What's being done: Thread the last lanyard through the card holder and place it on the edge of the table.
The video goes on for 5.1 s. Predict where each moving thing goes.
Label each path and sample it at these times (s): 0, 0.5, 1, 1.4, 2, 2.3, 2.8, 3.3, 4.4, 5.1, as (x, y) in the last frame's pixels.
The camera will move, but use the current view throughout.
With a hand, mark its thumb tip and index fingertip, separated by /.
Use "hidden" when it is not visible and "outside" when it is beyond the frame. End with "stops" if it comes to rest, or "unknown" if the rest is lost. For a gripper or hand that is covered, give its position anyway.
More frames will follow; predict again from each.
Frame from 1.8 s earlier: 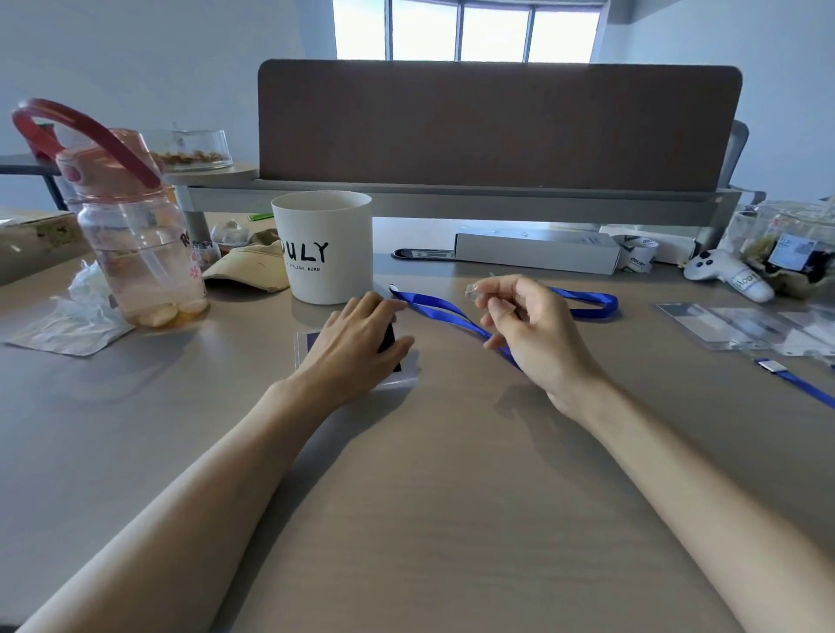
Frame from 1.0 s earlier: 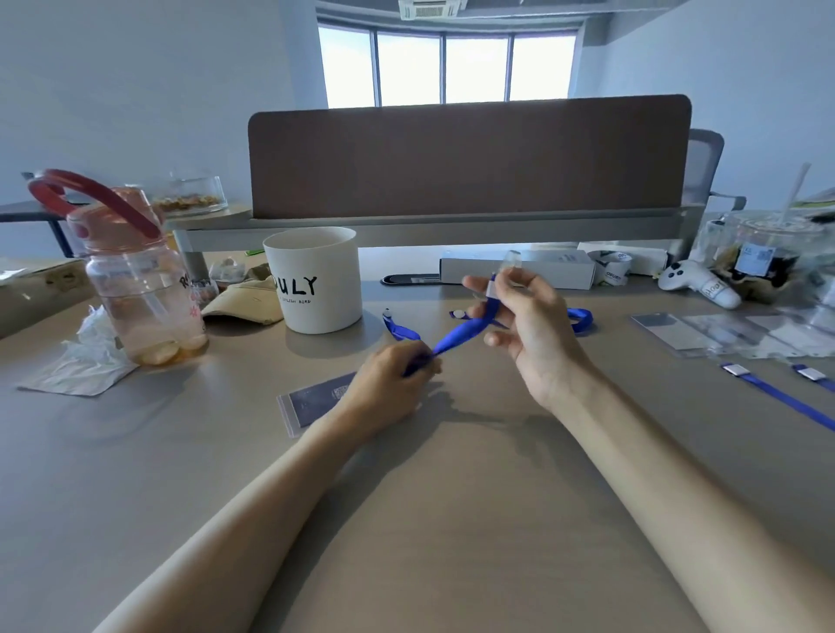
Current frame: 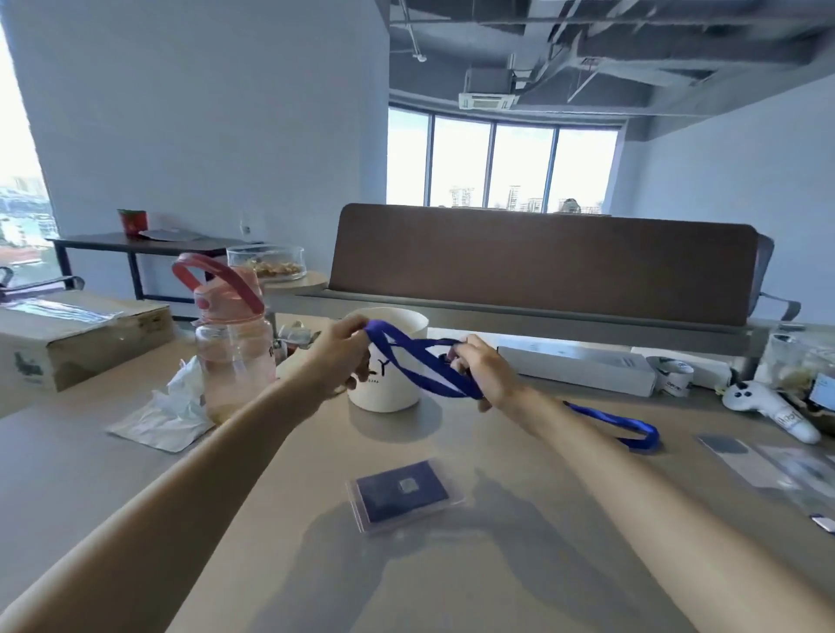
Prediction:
blue lanyard: (420, 363) (369, 318) hidden hidden hidden hidden hidden hidden hidden hidden
clear card holder with dark blue card: (403, 492) (403, 492) (403, 492) (403, 492) (403, 492) (464, 459) (456, 458) (452, 479) (466, 485) (465, 510)
blue lanyard with white snap: (626, 429) (626, 429) (626, 429) (626, 429) (594, 482) (594, 497) (608, 540) (611, 545) (607, 563) (606, 566)
left hand: (371, 334)/(388, 338) (353, 296)/(358, 291) (398, 320)/(406, 313) (463, 470)/(469, 461) (482, 449)/(484, 434) (476, 453)/(473, 433) (481, 460)/(468, 436) (481, 463)/(472, 436) (490, 443)/(503, 434) (502, 465)/(512, 446)
right hand: (458, 344)/(450, 363) (384, 316)/(367, 287) (447, 324)/(434, 314) (562, 456)/(553, 440) (592, 460)/(611, 494) (581, 434)/(583, 437) (553, 455)/(563, 443) (546, 459)/(535, 457) (525, 476)/(518, 489) (521, 468)/(524, 468)

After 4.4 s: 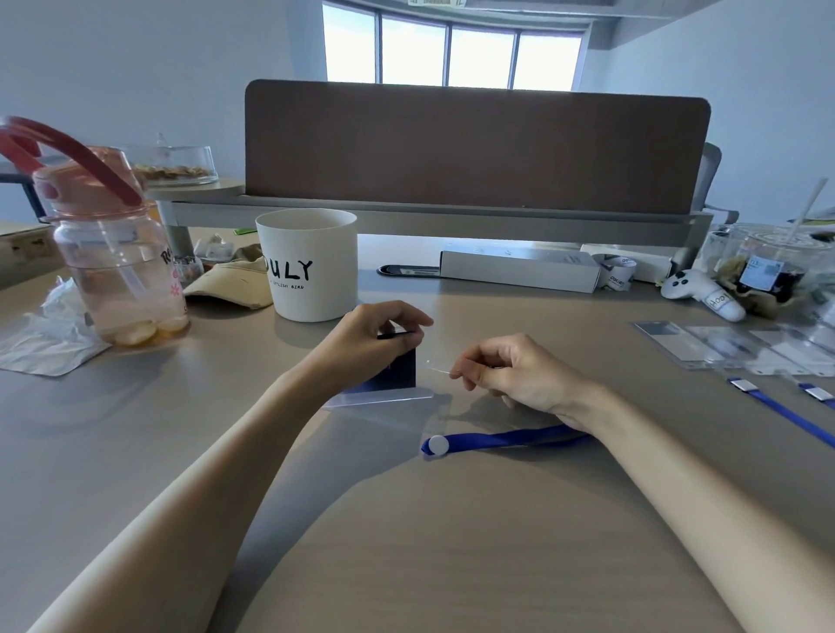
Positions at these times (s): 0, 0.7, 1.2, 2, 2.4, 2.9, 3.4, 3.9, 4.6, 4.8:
clear card holder with dark blue card: (385, 372) (382, 396) (394, 410) (413, 433) (417, 426) (413, 427) (416, 415) (491, 335) outside outside
blue lanyard with white snap: (535, 436) (534, 440) (534, 443) (542, 445) (545, 446) (542, 446) (539, 443) (596, 450) (713, 455) (757, 495)
left hand: (419, 334)/(433, 324) (431, 355)/(443, 334) (438, 353)/(443, 347) (447, 363)/(434, 373) (443, 355)/(443, 368) (442, 351)/(443, 364) (447, 350)/(451, 355) (453, 351)/(456, 355) (704, 281)/(673, 306) (752, 273)/(792, 295)
right hand: (456, 364)/(449, 377) (451, 355)/(455, 355) (450, 342)/(461, 343) (442, 354)/(448, 338) (446, 351)/(452, 338) (447, 352)/(448, 340) (457, 351)/(465, 346) (554, 314)/(565, 317) outside outside

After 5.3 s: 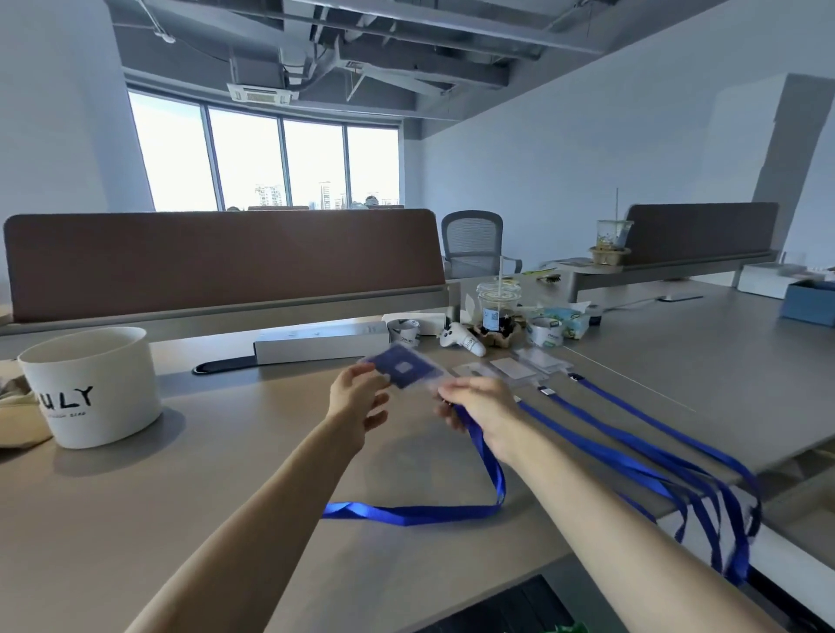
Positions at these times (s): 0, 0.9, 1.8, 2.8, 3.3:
clear card holder with dark blue card: (403, 367) (404, 390) stops
blue lanyard with white snap: (485, 506) (449, 489) (559, 529) (594, 523) (580, 525)
left hand: (388, 379)/(381, 369) (412, 403)/(407, 388) (475, 436)/(459, 428) (509, 463)/(470, 435) (506, 465)/(486, 436)
right hand: (438, 394)/(435, 391) (455, 432)/(444, 443) (509, 461)/(510, 476) (647, 546)/(639, 577) (605, 498)/(601, 516)

